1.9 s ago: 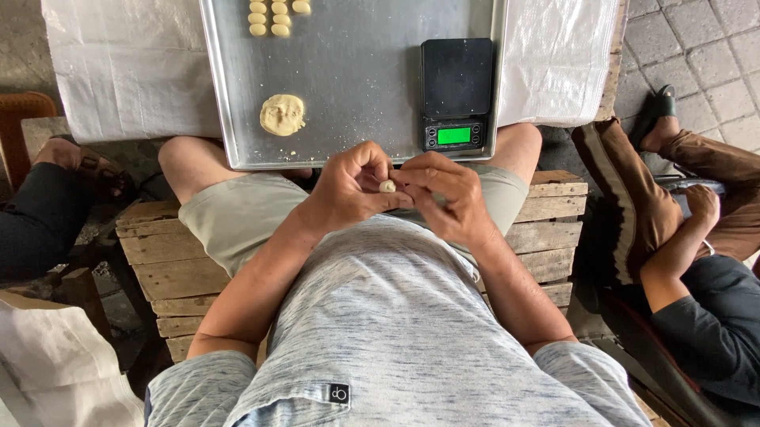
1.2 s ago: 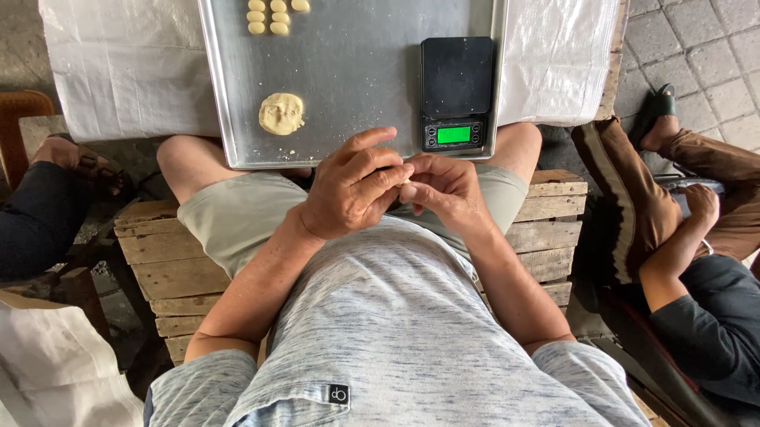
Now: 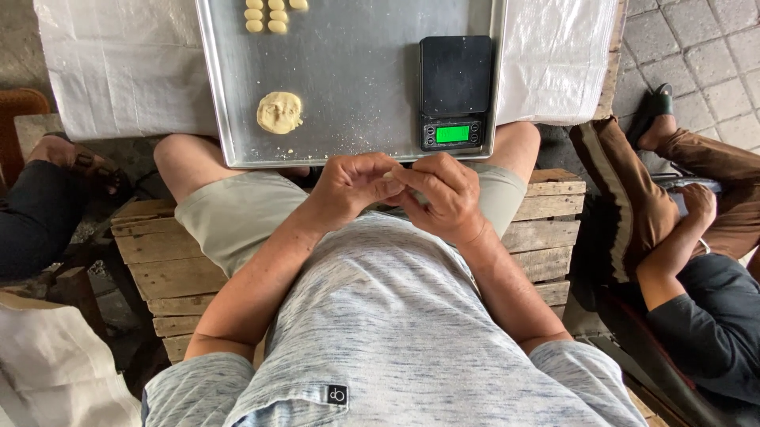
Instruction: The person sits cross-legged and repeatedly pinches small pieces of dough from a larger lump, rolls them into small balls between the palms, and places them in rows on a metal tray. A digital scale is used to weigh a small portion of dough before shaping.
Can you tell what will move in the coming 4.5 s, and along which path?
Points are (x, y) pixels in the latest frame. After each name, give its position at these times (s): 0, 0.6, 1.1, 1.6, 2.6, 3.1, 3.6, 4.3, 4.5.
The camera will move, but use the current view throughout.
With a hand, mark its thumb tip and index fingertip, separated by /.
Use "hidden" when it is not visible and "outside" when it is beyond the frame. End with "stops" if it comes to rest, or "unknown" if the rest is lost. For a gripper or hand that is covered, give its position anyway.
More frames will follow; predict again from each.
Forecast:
left hand: (406, 186)/(410, 183) (404, 194)/(407, 184) (398, 199)/(397, 192) (404, 203)/(404, 192) (402, 198)/(402, 191) (400, 201)/(406, 188) (400, 201)/(398, 191) (400, 201)/(398, 200) (401, 195)/(401, 201)
right hand: (397, 178)/(397, 175) (397, 185)/(400, 184) (390, 193)/(389, 195) (391, 191)/(396, 191) (393, 187)/(395, 184) (391, 190)/(386, 189) (386, 195)/(385, 181) (378, 196)/(382, 183) (378, 196)/(382, 180)

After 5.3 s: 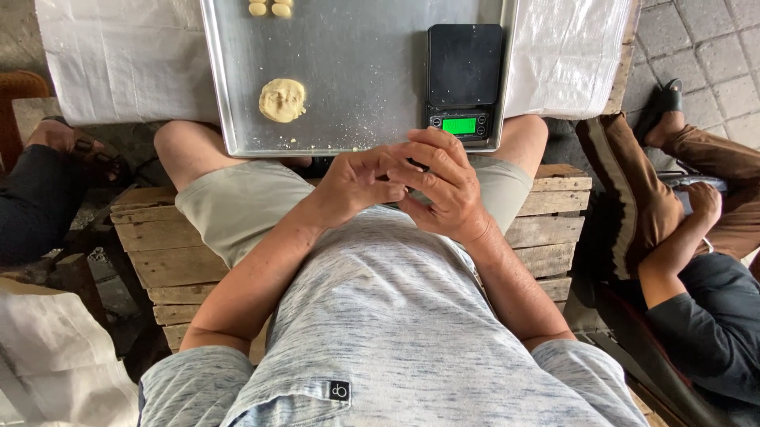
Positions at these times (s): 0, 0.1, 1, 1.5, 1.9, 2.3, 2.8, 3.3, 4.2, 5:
left hand: (408, 191)/(396, 191) (408, 192)/(399, 198) (400, 192)/(391, 194) (402, 198)/(395, 192) (399, 194)/(399, 186) (406, 203)/(395, 200) (404, 194)/(403, 187) (405, 199)/(412, 180) (404, 194)/(407, 181) (399, 201)/(401, 188)
right hand: (388, 188)/(387, 172) (388, 188)/(386, 172) (383, 189)/(381, 172) (382, 194)/(378, 173) (384, 190)/(381, 175) (381, 195)/(380, 173) (390, 184)/(395, 173) (388, 192)/(378, 172) (383, 186)/(389, 175) (382, 198)/(373, 183)

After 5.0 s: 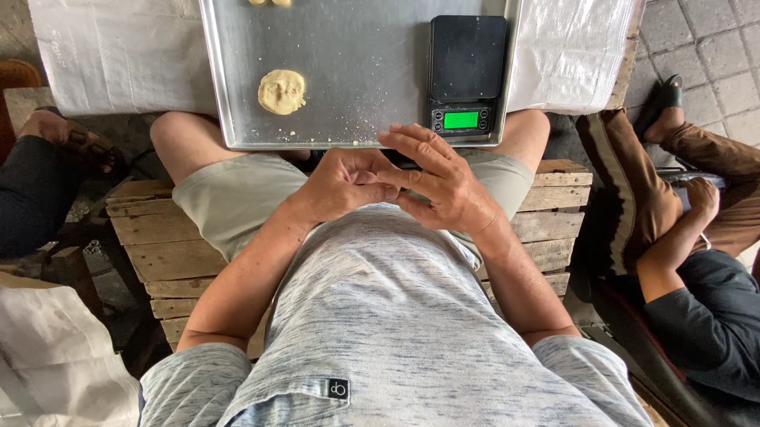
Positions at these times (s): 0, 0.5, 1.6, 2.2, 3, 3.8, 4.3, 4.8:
left hand: (401, 196)/(403, 182) (402, 189)/(402, 179) (402, 195)/(404, 180) (397, 196)/(397, 183) (311, 77)/(356, 30) (292, 152)/(385, 69) (256, 106)/(353, 51) (331, 261)/(300, 169)
right hand: (384, 193)/(375, 177) (381, 181)/(387, 172) (392, 187)/(381, 159) (384, 189)/(379, 174) (367, 178)/(337, 147) (350, 267)/(303, 137) (329, 245)/(299, 149) (347, 256)/(321, 163)

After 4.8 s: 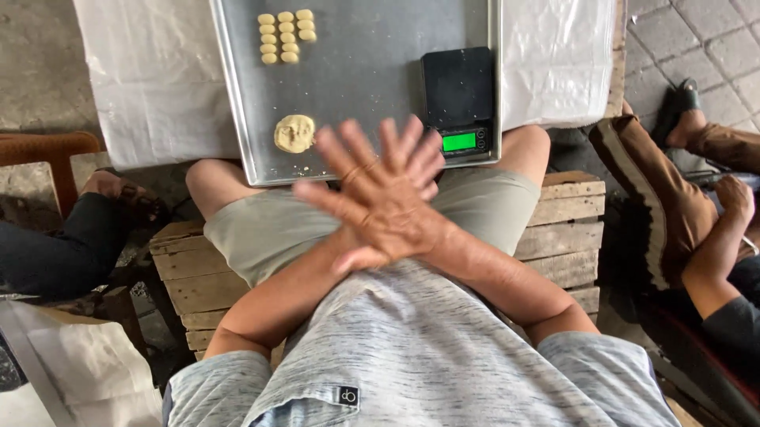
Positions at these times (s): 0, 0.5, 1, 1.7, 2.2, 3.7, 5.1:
left hand: (333, 268)/(301, 187) (296, 140)/(374, 106) (302, 154)/(356, 102) (278, 144)/(357, 107) (332, 266)/(300, 193) (316, 134)/(384, 98) (336, 197)/(377, 108)
right hand: (349, 264)/(320, 181) (347, 251)/(324, 168) (333, 269)/(300, 179) (342, 245)/(320, 155) (355, 249)/(339, 165) (325, 274)/(295, 182) (384, 216)/(391, 102)

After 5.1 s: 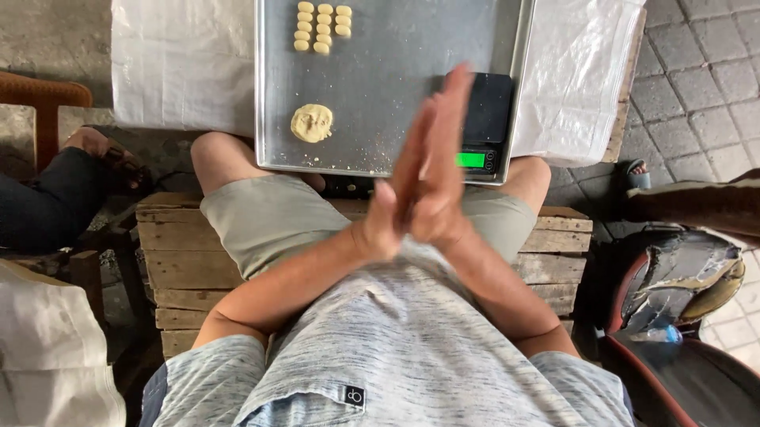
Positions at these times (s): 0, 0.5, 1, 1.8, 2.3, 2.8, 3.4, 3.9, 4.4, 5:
left hand: (375, 179)/(427, 100) (387, 205)/(438, 99) (409, 190)/(433, 69) (408, 229)/(448, 91) (412, 211)/(448, 75) (456, 199)/(437, 53) (421, 165)/(438, 42) (423, 166)/(457, 51) (428, 155)/(459, 65) (413, 137)/(436, 68)
right hand: (415, 207)/(439, 97) (488, 177)/(503, 89) (485, 169)/(501, 88) (496, 181)/(507, 132) (500, 182)/(512, 133) (498, 180)/(509, 133) (491, 182)/(501, 138) (485, 181)/(494, 139) (479, 179)/(487, 137) (475, 175)/(481, 135)

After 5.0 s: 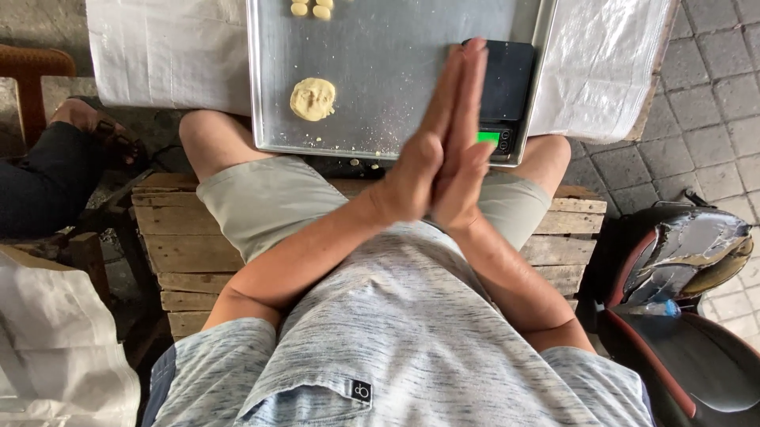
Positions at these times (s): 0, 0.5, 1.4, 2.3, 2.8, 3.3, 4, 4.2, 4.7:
small piece of yellow dough: hidden hidden (417, 108) hidden hidden hidden hidden hidden (450, 124)
left hand: (429, 142)/(456, 58) (434, 125)/(455, 50) (378, 86)/(423, 88) (439, 112)/(457, 47) (442, 147)/(461, 51) (441, 128)/(459, 57) (446, 116)/(459, 55) (414, 48)/(428, 2) (434, 141)/(445, 94)
right hand: (488, 166)/(496, 122) (459, 113)/(469, 58) (520, 50)/(490, 13) (497, 150)/(495, 73) (508, 145)/(501, 64) (517, 103)/(504, 26) (504, 80)/(490, 12) (452, 122)/(431, 55) (519, 58)/(502, 2)

